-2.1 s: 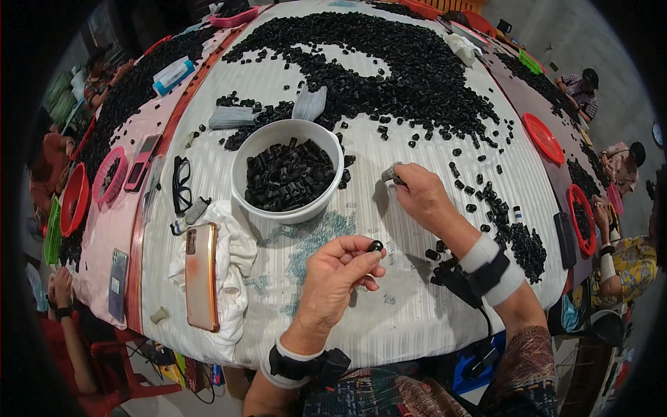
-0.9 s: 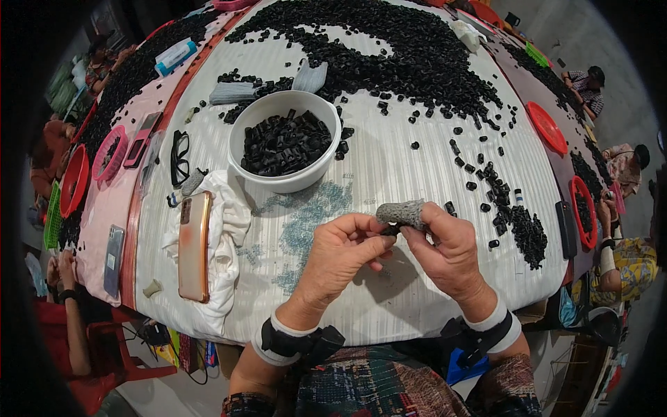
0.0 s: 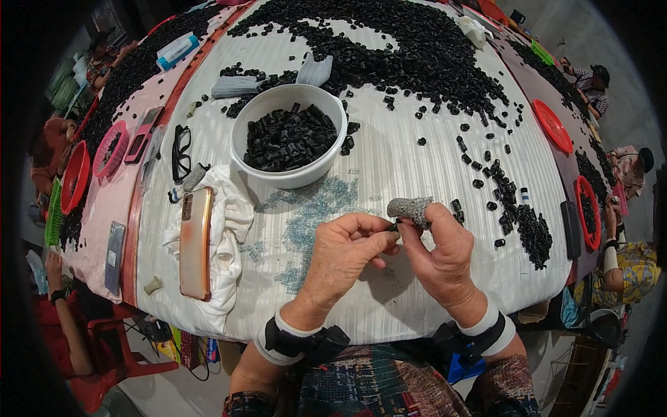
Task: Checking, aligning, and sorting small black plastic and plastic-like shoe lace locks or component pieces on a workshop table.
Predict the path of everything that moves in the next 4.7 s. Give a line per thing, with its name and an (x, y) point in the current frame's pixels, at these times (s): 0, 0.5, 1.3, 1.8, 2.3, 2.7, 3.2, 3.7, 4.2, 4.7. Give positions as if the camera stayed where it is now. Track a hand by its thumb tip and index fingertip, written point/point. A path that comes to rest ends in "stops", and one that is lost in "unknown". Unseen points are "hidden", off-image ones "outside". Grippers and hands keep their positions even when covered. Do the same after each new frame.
black cord lock barrel: (393, 227) (388, 236) (396, 235) (400, 238) (399, 240) (397, 245) (350, 190) (293, 132) hidden hidden
black cord lock barrel: hidden hidden hidden hidden hidden hidden hidden hidden (422, 204) (404, 219)
small black cord lock plunger: (398, 223) (392, 235) (397, 232) (401, 235) (400, 237) (399, 243) (350, 182) (295, 127) hidden hidden
left hand: (391, 234)/(390, 227) (386, 236)/(389, 233) (391, 236)/(392, 237) (390, 234)/(394, 235) (387, 235)/(393, 237) (389, 242)/(390, 240) (338, 189)/(340, 196) (285, 134)/(286, 136) (307, 131)/(313, 130) (387, 208)/(393, 208)
right hand: (406, 225)/(411, 209) (400, 248)/(403, 224) (394, 252)/(406, 231) (396, 247)/(408, 228) (396, 247)/(410, 239) (398, 251)/(411, 235) (455, 204)/(460, 192) (455, 203)/(460, 181) (424, 210)/(429, 179) (408, 235)/(413, 209)

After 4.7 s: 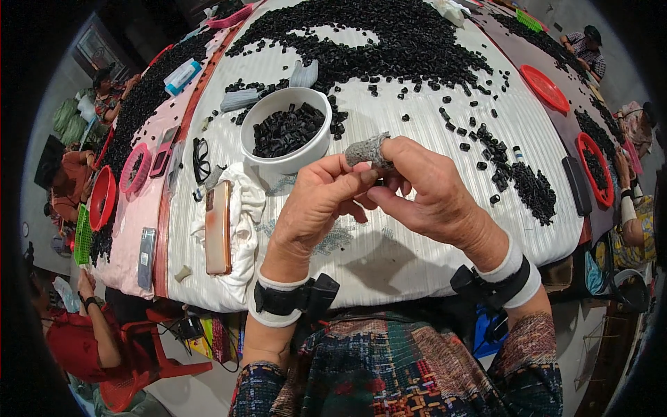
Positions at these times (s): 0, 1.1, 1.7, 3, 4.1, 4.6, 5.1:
black cord lock barrel: (376, 175) (370, 188) (393, 192) (388, 191) (394, 196) (385, 188) (383, 188)
left hand: (362, 169)/(371, 171) (361, 194)/(367, 185) (390, 198)/(392, 189) (379, 195)/(380, 188) (391, 202)/(392, 195) (382, 194)/(384, 187) (378, 193)/(378, 187)
right hand: (381, 188)/(376, 162) (412, 201)/(406, 182) (412, 181)/(409, 162) (401, 188)/(403, 172) (406, 194)/(403, 179) (442, 170)/(437, 152) (445, 194)/(440, 181)

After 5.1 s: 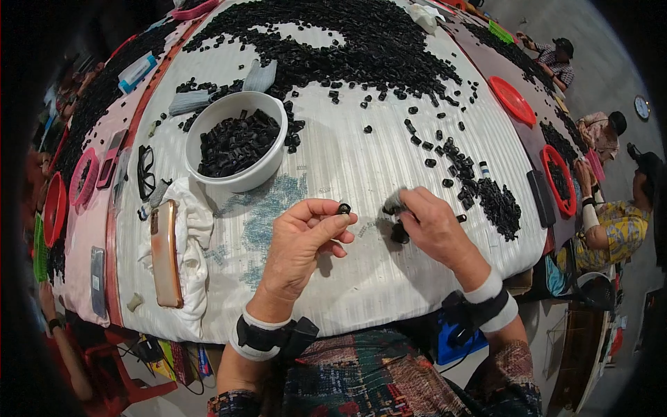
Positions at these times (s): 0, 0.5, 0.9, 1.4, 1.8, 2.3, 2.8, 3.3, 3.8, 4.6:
black cord lock barrel: (344, 210) (334, 206) (334, 207) (345, 213) (350, 217) (347, 216) (349, 223) (344, 218) (351, 219) (354, 230)
small black cord lock plunger: hidden (396, 187) (396, 187) (395, 183) (362, 201) (349, 212) (346, 213) (343, 214) (351, 217) (355, 227)
left hand: (338, 215)/(338, 208) (331, 212)/(329, 205) (331, 214)/(329, 207) (342, 222)/(341, 212) (348, 225)/(345, 215) (346, 223)/(345, 215) (346, 222)/(345, 218) (338, 220)/(343, 218) (344, 222)/(347, 222) (346, 225)/(349, 226)
right hand: (409, 212)/(404, 199) (429, 193)/(429, 187) (411, 178)/(413, 173) (403, 184)/(398, 176) (372, 203)/(371, 185) (365, 215)/(366, 202) (365, 224)/(362, 214) (344, 241)/(352, 210) (352, 235)/(358, 214) (353, 234)/(363, 222)

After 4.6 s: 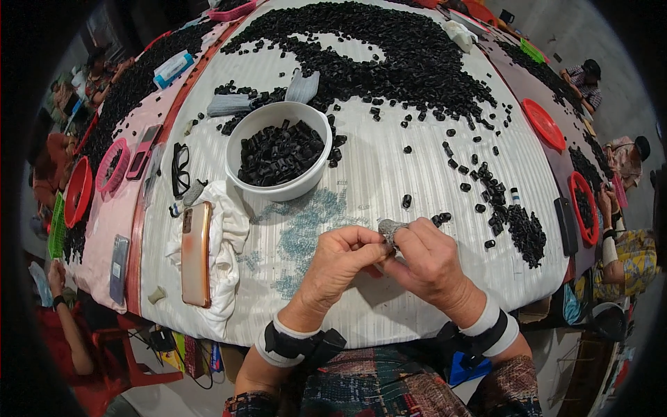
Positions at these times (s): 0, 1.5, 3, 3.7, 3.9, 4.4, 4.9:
black cord lock barrel: (406, 201) (406, 201) (407, 202) (387, 230) (386, 231) (391, 236) (379, 228)
left hand: (383, 244)/(385, 245) (393, 246)/(401, 249) (360, 223)/(366, 227) (375, 233)/(381, 225) (375, 234)/(383, 223) (382, 243)/(386, 231) (375, 234)/(377, 225)
right hand: (388, 253)/(400, 243) (410, 251)/(404, 231) (416, 206)/(406, 192) (396, 239)/(393, 218) (413, 230)/(410, 210) (421, 246)/(411, 232) (422, 250)/(414, 237)

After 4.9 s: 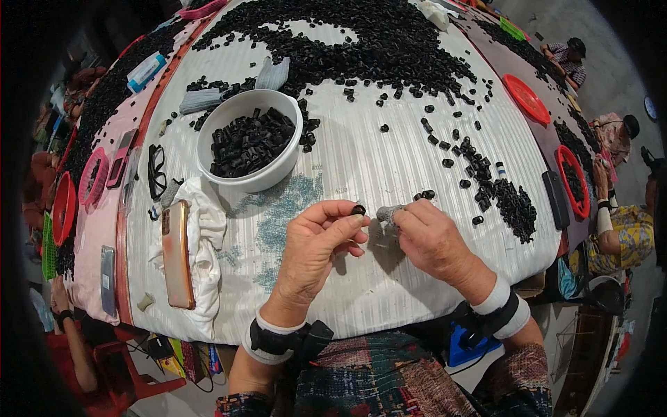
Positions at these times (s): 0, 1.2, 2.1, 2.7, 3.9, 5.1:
black cord lock barrel: (359, 211) (376, 230) (373, 225) (373, 224) (356, 216) (356, 216)
left hand: (355, 217)/(356, 208) (371, 237)/(373, 226) (367, 233)/(368, 222) (368, 232)/(369, 220) (356, 223)/(354, 215) (354, 222)/(353, 216)
right hand: (407, 231)/(398, 218) (385, 223)/(385, 188) (391, 229)/(386, 209) (392, 230)/(391, 214) (422, 193)/(420, 175) (450, 205)/(450, 193)

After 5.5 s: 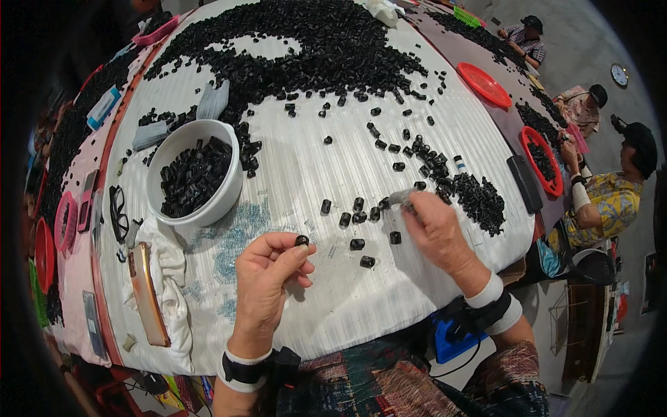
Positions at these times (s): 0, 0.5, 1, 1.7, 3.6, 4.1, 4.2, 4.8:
black cord lock barrel: (302, 241) (305, 244) (309, 246) (302, 243) (319, 244) (312, 241) (310, 244) (317, 242)
small black cord lock plunger: (327, 140) (327, 140) (320, 142) (337, 234) (316, 243) (309, 241) (307, 244) (313, 241)
left hand: (301, 249)/(299, 240) (303, 252)/(302, 243) (308, 254)/(308, 247) (301, 249)/(299, 242) (316, 252)/(316, 244) (308, 249)/(312, 244) stops
right hand: (408, 213)/(406, 203) (389, 136)/(390, 120) (335, 152)/(326, 142) (344, 239)/(340, 229) (329, 238)/(329, 230) (313, 267)/(319, 230) (312, 267)/(318, 236) (320, 256)/(322, 234)

